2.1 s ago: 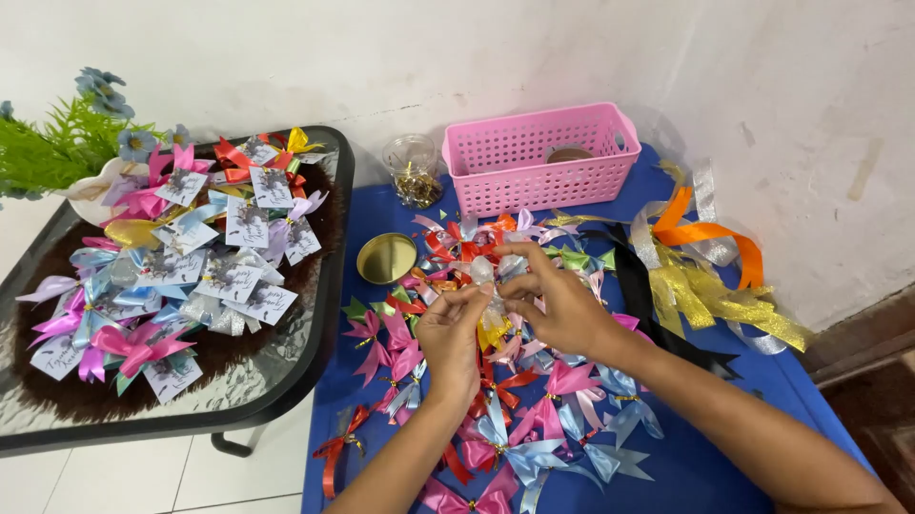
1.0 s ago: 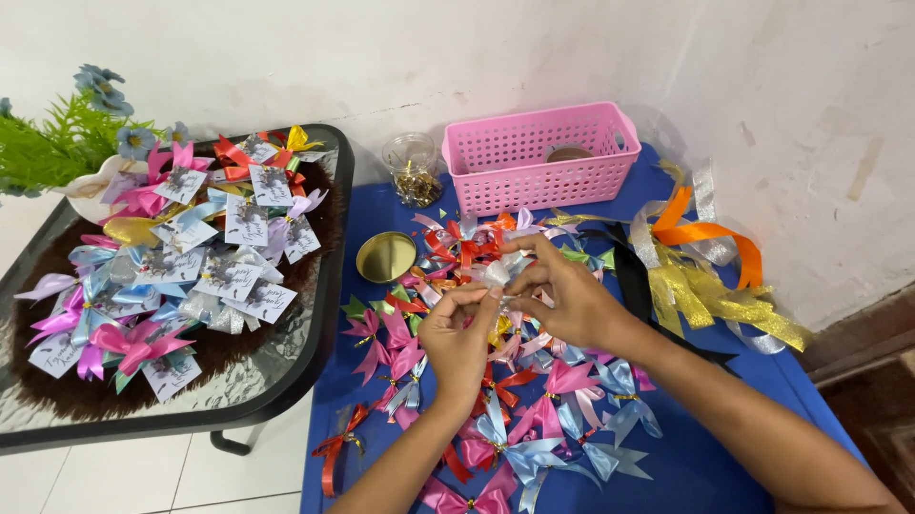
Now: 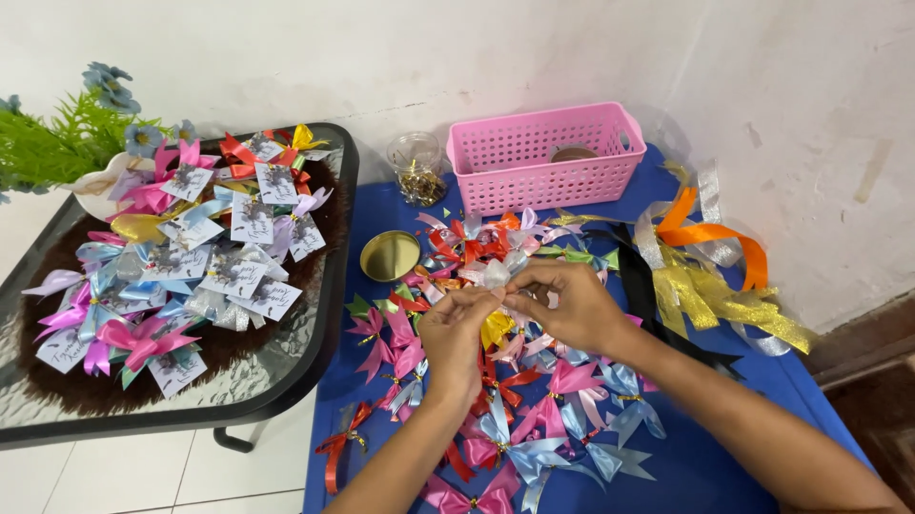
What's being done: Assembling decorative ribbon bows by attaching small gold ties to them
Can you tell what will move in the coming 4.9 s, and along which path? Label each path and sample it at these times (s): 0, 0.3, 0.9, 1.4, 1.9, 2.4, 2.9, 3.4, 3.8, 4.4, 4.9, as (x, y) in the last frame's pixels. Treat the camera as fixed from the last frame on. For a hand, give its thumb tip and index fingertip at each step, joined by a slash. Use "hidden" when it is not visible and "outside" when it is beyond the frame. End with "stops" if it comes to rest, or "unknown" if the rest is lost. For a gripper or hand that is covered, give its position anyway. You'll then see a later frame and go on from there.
silver ribbon bow: (496, 278) (488, 278) (477, 290) (478, 295) (479, 292) (483, 290) (484, 295) (487, 294) (502, 292) (513, 306) (512, 292)
left hand: (502, 292)/(492, 297) (505, 293)/(482, 274) (476, 281)/(464, 277) (482, 280)/(469, 287) (486, 291)/(471, 285) (493, 295)/(482, 295) (498, 290)/(484, 288) (494, 289)/(482, 287) (506, 294)/(496, 288) (520, 302)/(513, 308) (514, 300)/(507, 307)
right hand: (510, 302)/(507, 295) (518, 293)/(505, 291) (492, 324)/(502, 257) (485, 321)/(487, 278) (504, 300)/(492, 281) (511, 303)/(502, 295) (508, 303)/(500, 296) (521, 314)/(509, 285) (525, 277)/(522, 284) (507, 301)/(518, 285) (520, 279)/(526, 285)

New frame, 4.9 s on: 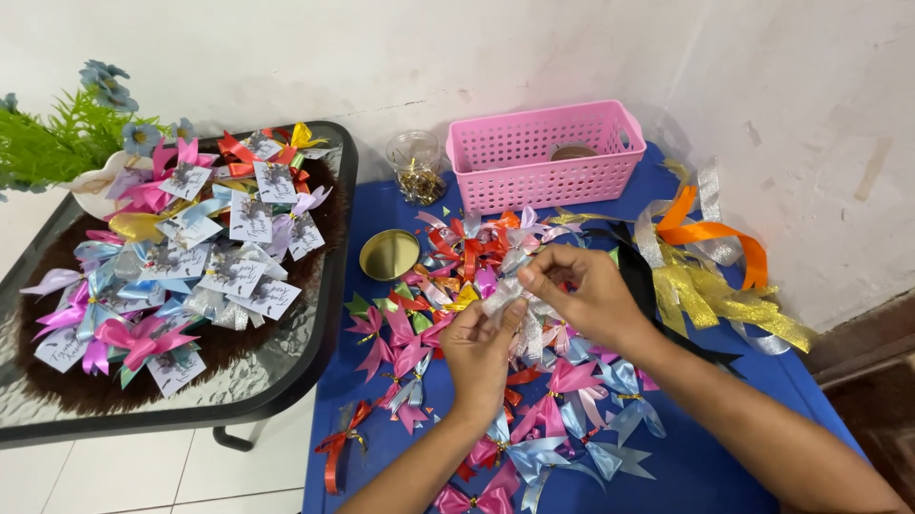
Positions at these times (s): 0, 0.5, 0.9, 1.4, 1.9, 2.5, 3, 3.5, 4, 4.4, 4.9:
silver ribbon bow: (513, 293) (515, 291) (529, 308) (538, 309) (532, 315) (536, 326) (551, 331) (529, 304) (518, 307) (509, 299) (509, 295)
left hand: (516, 300)/(509, 307) (525, 304)/(516, 304) (545, 312)/(533, 307) (542, 315)/(530, 308) (537, 330)/(533, 319) (550, 346)/(545, 334) (550, 345)/(535, 344) (529, 308)/(519, 313) (526, 308)/(511, 319) (517, 299)/(504, 307) (517, 297)/(507, 307)
right hand: (521, 279)/(527, 286) (514, 283)/(522, 291) (522, 310)/(513, 286) (538, 298)/(523, 292) (528, 316)/(526, 313) (533, 331)/(539, 322) (540, 324)/(531, 320) (527, 287)/(517, 265) (539, 310)/(516, 267) (524, 317)/(522, 294) (529, 313)/(522, 288)

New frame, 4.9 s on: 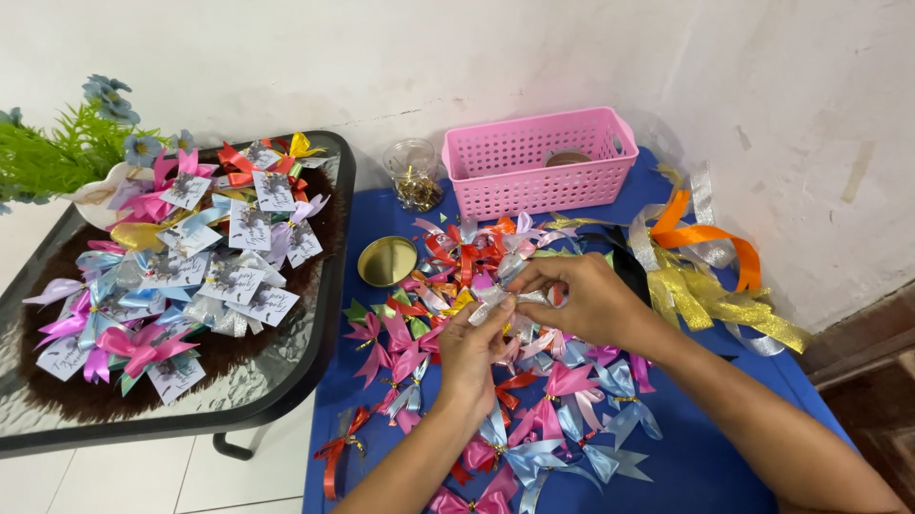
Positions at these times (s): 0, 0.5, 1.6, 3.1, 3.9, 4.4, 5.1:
left hand: (512, 299)/(502, 309) (511, 300)/(499, 311) (500, 297)/(493, 301) (507, 300)/(494, 301) (515, 302)/(495, 282) (517, 299)/(515, 309) (489, 295)/(488, 303)
right hand: (523, 315)/(516, 290) (508, 311)/(501, 281) (526, 283)/(528, 278) (517, 286)/(514, 291) (523, 300)/(523, 297) (523, 309)/(523, 304) (504, 302)/(496, 282)

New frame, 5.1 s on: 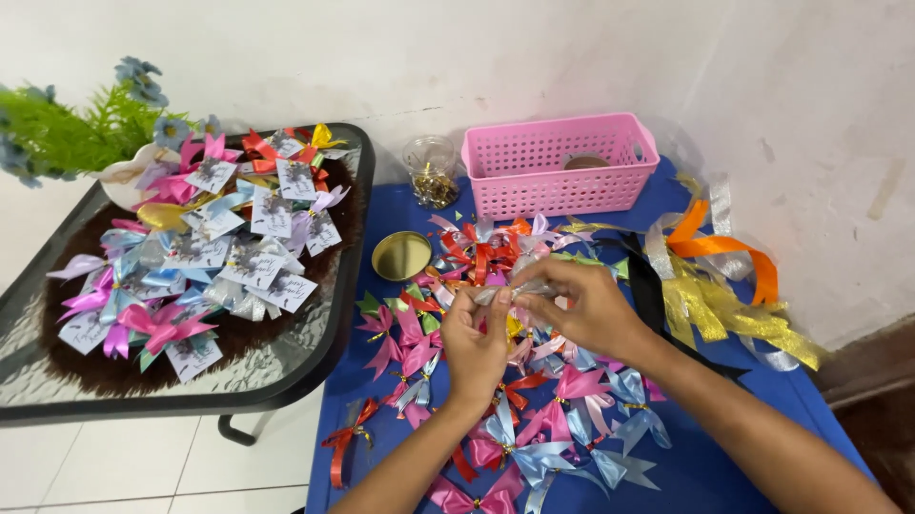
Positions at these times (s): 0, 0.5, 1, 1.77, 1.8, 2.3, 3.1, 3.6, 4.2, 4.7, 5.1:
silver ribbon bow: (506, 293) (505, 298) (503, 295) (520, 298) (520, 300) (524, 286) (507, 273) (478, 263) (449, 256) stops
left hand: (507, 291)/(505, 300) (509, 295)/(507, 306) (500, 291)/(497, 306) (526, 299)/(521, 306) (527, 300)/(521, 308) (517, 299)/(510, 301) (494, 277)/(480, 282) (469, 270)/(458, 277) (440, 263)/(431, 269) stops
right hand: (522, 299)/(515, 279) (520, 298)/(520, 302) (516, 303)/(512, 298) (534, 300)/(535, 301) (534, 301)/(537, 302) (536, 301)/(533, 251) (583, 218)/(577, 182) (502, 130)/(498, 119) (407, 159)/(422, 164) (410, 157)/(427, 166) (433, 139)/(431, 136)

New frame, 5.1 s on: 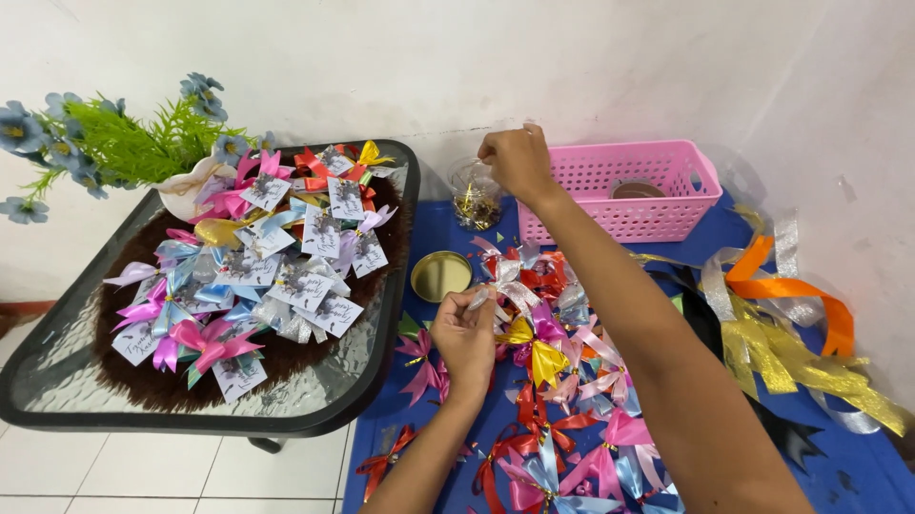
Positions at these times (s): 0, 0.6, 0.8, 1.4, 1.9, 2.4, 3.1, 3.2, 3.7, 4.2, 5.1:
silver ribbon bow: (503, 286) (539, 293) (573, 312) (596, 320) (632, 357) (660, 389) (707, 434) (710, 433) (705, 436) (626, 350) (595, 327)
gold twist tie: (479, 161) (591, 201) (652, 248) hidden hidden (652, 395) (694, 446) (697, 447) (649, 389) (614, 347) (582, 328)
left hand: (493, 292)/(485, 299) (530, 300)/(520, 304) (560, 314)/(549, 320) (589, 332)/(574, 338) (614, 367)/(593, 364) (636, 396)/(621, 396) (667, 435)/(656, 434) (667, 437)/(673, 425) (677, 447)/(665, 424) (605, 375)/(589, 358) (576, 348)/(566, 336)
right hand: (486, 162)/(484, 160) (581, 212)/(599, 201) (637, 255)/(660, 223) (608, 320)/(613, 289) (635, 329)/(629, 314) (714, 399)/(667, 392) (709, 434)/(705, 434) (711, 434)/(709, 435) (710, 424)/(708, 433) (639, 374)/(664, 318) (597, 372)/(618, 315)

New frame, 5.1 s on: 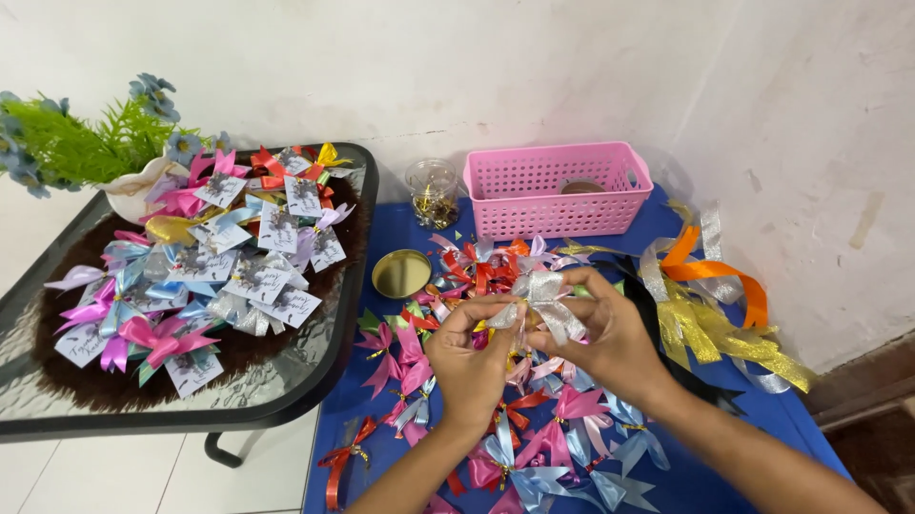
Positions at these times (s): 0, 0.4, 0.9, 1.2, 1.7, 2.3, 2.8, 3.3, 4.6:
silver ribbon bow: (535, 304) (534, 305) (535, 305) (527, 296) (532, 299) (546, 337) (568, 354) (584, 355) (605, 370)
gold twist tie: (523, 306) (524, 309) (528, 307) (518, 301) (533, 311) (559, 324) (574, 340) (583, 350) (602, 361)
left hand: (518, 325)/(508, 314) (523, 325)/(509, 319) (523, 320)/(515, 316) (513, 313)/(503, 308) (525, 320)/(516, 313) (548, 354)/(550, 344) (560, 366)/(557, 359) (569, 373)/(562, 366) (588, 391)/(575, 389)
right hand: (538, 346)/(556, 293) (539, 330)/(538, 313) (541, 328)/(529, 310) (581, 292)/(571, 263) (554, 334)/(538, 324) (579, 325)/(566, 319) (585, 328)/(572, 322) (589, 320)/(569, 264) (586, 321)/(587, 328)

